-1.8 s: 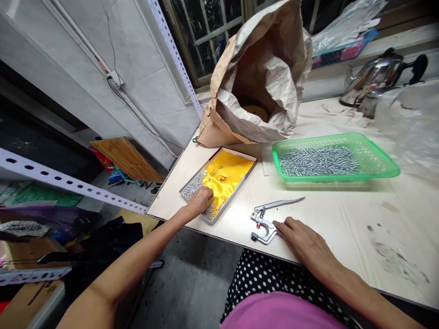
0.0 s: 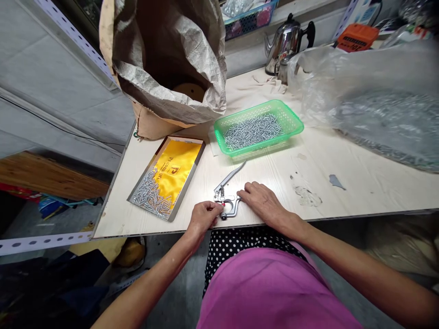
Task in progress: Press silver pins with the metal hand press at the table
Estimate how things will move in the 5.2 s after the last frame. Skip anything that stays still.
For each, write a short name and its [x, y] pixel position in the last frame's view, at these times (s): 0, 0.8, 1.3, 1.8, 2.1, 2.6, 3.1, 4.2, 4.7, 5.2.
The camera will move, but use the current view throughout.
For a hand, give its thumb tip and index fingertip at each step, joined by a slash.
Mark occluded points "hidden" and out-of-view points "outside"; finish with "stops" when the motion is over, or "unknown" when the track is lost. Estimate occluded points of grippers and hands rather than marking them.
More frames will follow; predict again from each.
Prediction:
metal hand press: [230, 197] [230, 197] [230, 197] [230, 200] [230, 202] [231, 201] [240, 198] [226, 202] [221, 203] [222, 210]
silver pin: [223, 207] [224, 209] [224, 210] [225, 216] [225, 218] [224, 218] hidden hidden hidden hidden
left hand: [225, 205]/[221, 210] [229, 206]/[222, 213] [226, 208]/[224, 214] [232, 214]/[224, 219] [230, 216]/[224, 221] [228, 215]/[222, 223] [243, 209]/[242, 186] [248, 210]/[244, 198] [253, 216]/[249, 211] [274, 235]/[258, 211]
right hand: [246, 197]/[243, 199] [246, 195]/[244, 199] [246, 194]/[245, 199] [245, 203]/[235, 174] [247, 206]/[232, 175] [248, 205]/[245, 187] [252, 211]/[244, 186] [246, 199]/[241, 188] [239, 179]/[243, 182] [221, 216]/[218, 218]

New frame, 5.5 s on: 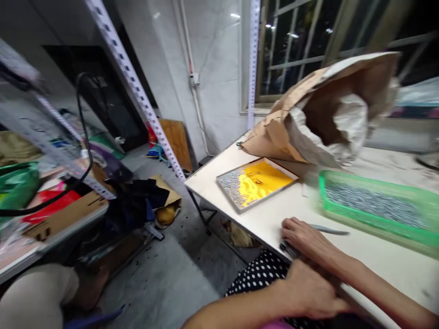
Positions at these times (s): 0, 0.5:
left hand: [369, 317]/[351, 270] [365, 302]/[347, 260]
right hand: [288, 235]/[286, 242] [363, 175]/[359, 174]

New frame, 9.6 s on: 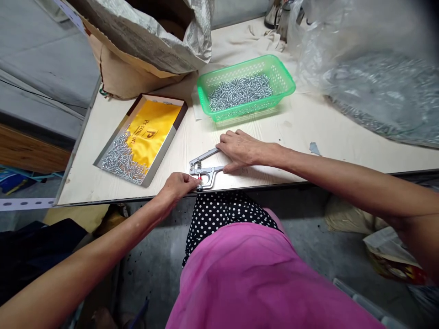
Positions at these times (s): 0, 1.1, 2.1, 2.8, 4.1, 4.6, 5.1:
metal hand press: [209, 170] [219, 164] [203, 167] [202, 163] [226, 152] [229, 145] [229, 151]
silver pin: [200, 183] hidden hidden hidden [195, 171] hidden hidden
left hand: [204, 181]/[197, 189] [229, 164]/[220, 164] [239, 210]/[240, 196] [133, 170]/[138, 173] [166, 167]/[166, 171] [168, 171]/[169, 175] [186, 165]/[185, 167]
right hand: [223, 170]/[223, 152] [225, 163]/[230, 162] [196, 174]/[196, 175] [190, 173]/[195, 174] [231, 158]/[231, 154] [201, 147]/[200, 151] [240, 159]/[240, 161]

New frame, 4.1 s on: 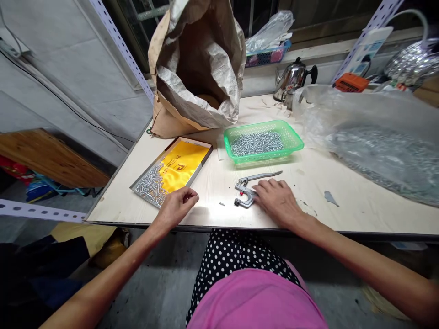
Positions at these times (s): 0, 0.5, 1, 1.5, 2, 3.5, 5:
metal hand press: [248, 190] [251, 184] [250, 189] [227, 192] [227, 192] [224, 200] [236, 199]
silver pin: hidden hidden hidden [221, 203] [220, 202] [219, 214] hidden
left hand: [199, 197]/[197, 200] [202, 201]/[199, 205] [216, 197]/[213, 199] [224, 199]/[218, 205] [226, 200]/[218, 206] [221, 212]/[219, 216] [238, 203]/[235, 197]
right hand: [253, 196]/[252, 192] [227, 183]/[225, 186] [261, 198]/[260, 200] [238, 195]/[237, 197] [239, 195]/[237, 197] [238, 205]/[232, 183] [243, 202]/[241, 194]

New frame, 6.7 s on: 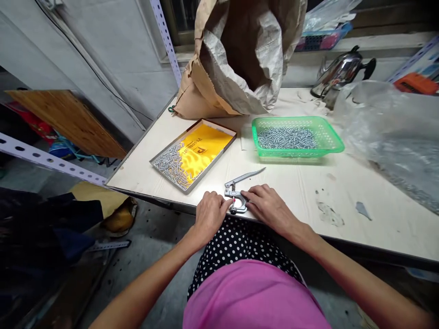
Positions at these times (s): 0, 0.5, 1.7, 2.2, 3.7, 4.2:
metal hand press: [237, 194] [245, 188] [247, 185] [246, 185] [247, 189] [244, 184]
left hand: [231, 201]/[225, 208] [224, 198]/[220, 202] [199, 166]/[199, 172] [196, 168]/[197, 170] [229, 194]/[232, 194] [238, 189]/[234, 194]
right hand: [247, 203]/[241, 194] [265, 194]/[253, 189] [264, 192]/[254, 185] [264, 193]/[254, 185] [255, 196]/[251, 189] [260, 191]/[252, 184]

